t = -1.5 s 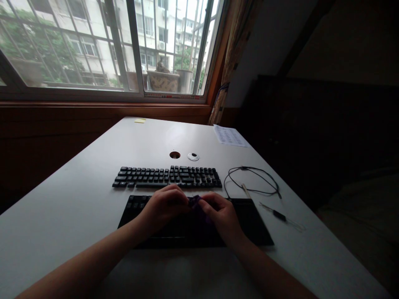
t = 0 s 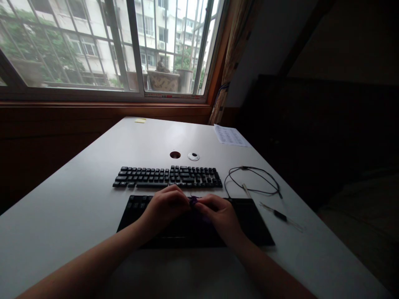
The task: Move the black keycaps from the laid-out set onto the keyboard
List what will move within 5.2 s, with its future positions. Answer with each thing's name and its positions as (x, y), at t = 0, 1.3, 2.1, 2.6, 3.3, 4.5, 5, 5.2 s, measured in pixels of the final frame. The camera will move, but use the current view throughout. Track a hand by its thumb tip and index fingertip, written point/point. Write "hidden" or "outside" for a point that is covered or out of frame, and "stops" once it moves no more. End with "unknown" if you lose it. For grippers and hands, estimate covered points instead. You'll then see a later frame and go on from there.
purple cloth: (202, 213) (202, 213) (205, 214) (202, 212) (202, 212) hidden (215, 217) (224, 213)
left hand: (189, 207)/(187, 206) (189, 206)/(188, 210) (187, 203)/(187, 203) (188, 206)/(189, 210) (187, 205)/(187, 206) (183, 199)/(180, 194) (188, 206)/(188, 198) (189, 209)/(189, 202)

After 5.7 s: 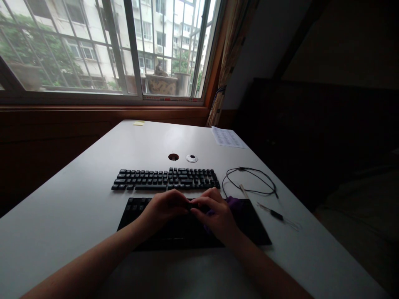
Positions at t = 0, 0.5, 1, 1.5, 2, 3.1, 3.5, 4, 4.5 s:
purple cloth: (223, 211) (230, 204) stops
black keycap: (190, 205) (180, 204) (187, 206) stops
left hand: (187, 212)/(186, 205) (176, 200)/(181, 202) (179, 209)/(185, 210) (178, 210)/(185, 210) (176, 211)/(185, 210) (174, 210)/(177, 205) stops

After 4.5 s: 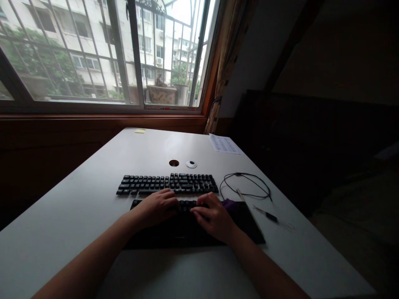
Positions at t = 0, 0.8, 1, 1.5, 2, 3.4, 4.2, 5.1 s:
purple cloth: (228, 204) (228, 205) (228, 205) (228, 204) (222, 210) (221, 213) (220, 212) (225, 206)
black keycap: (172, 175) (172, 175) (172, 175) (172, 175) (172, 175) (171, 174) (184, 202) (190, 209)
left hand: (176, 212)/(177, 208) (175, 212)/(177, 209) (175, 212)/(177, 208) (176, 209)/(177, 206) (166, 174)/(167, 175) (170, 172)/(171, 172) (179, 205)/(183, 203) (185, 212)/(185, 208)
right hand: (196, 213)/(192, 212) (197, 214)/(191, 213) (197, 214)/(191, 213) (197, 213)/(194, 216) (201, 207)/(196, 210) (202, 204)/(197, 207) (199, 207)/(196, 206) (194, 213)/(193, 208)

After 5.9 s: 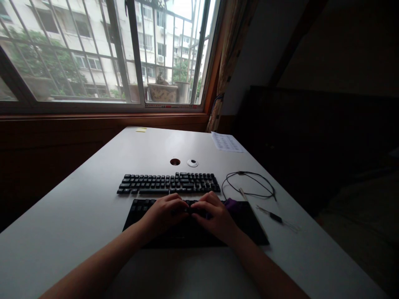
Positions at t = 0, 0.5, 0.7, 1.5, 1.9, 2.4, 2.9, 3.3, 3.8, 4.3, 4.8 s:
purple cloth: (227, 206) (221, 210) (221, 210) (214, 220) (214, 220) (221, 213) (227, 206) (229, 207) (223, 213) (229, 206) (229, 206)
left hand: (185, 213)/(188, 210) (179, 213)/(184, 200) (178, 213)/(184, 199) (177, 211)/(182, 199) (177, 211)/(182, 200) stops
right hand: (195, 214)/(193, 208) (201, 212)/(199, 208) (200, 213)/(198, 208) (207, 205)/(205, 206) (208, 218)/(204, 212) (203, 218)/(196, 211) (204, 226)/(196, 210) (204, 227)/(197, 210) (204, 231)/(197, 209) (204, 228)/(196, 213) (204, 226)/(197, 211)

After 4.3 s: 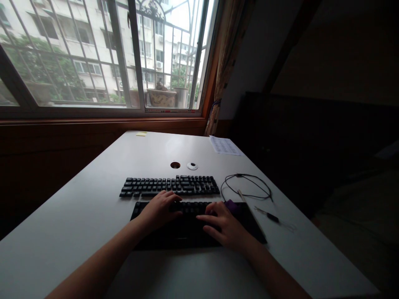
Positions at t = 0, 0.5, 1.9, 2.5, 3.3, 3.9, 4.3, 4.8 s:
purple cloth: (229, 207) (229, 207) (229, 207) (230, 207) (217, 210) (234, 202) hidden hidden
right hand: (205, 229)/(197, 214) (206, 226)/(198, 212) (206, 225)/(198, 214) (206, 227)/(198, 212) (223, 207)/(216, 200) (240, 198)/(233, 190) (232, 204)/(222, 197) (221, 205)/(221, 203)

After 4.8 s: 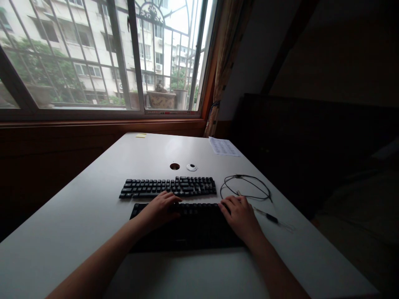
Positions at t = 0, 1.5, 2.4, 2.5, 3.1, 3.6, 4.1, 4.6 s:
black keycap: (177, 179) (177, 177) (175, 205) (176, 206) (184, 217) (185, 218) (186, 217) hidden
left hand: (177, 215)/(181, 204) (178, 177)/(178, 178) (173, 209)/(177, 205) (173, 209)/(177, 205) (180, 222)/(177, 216) (182, 225)/(178, 219) (182, 223)/(182, 216) (177, 218)/(179, 211)
right hand: (220, 206)/(221, 204) (231, 200)/(228, 199) (211, 214)/(206, 212) (204, 216)/(199, 215) (190, 219)/(188, 213) (188, 222)/(186, 216) (190, 220)/(188, 215) (199, 214)/(197, 211)

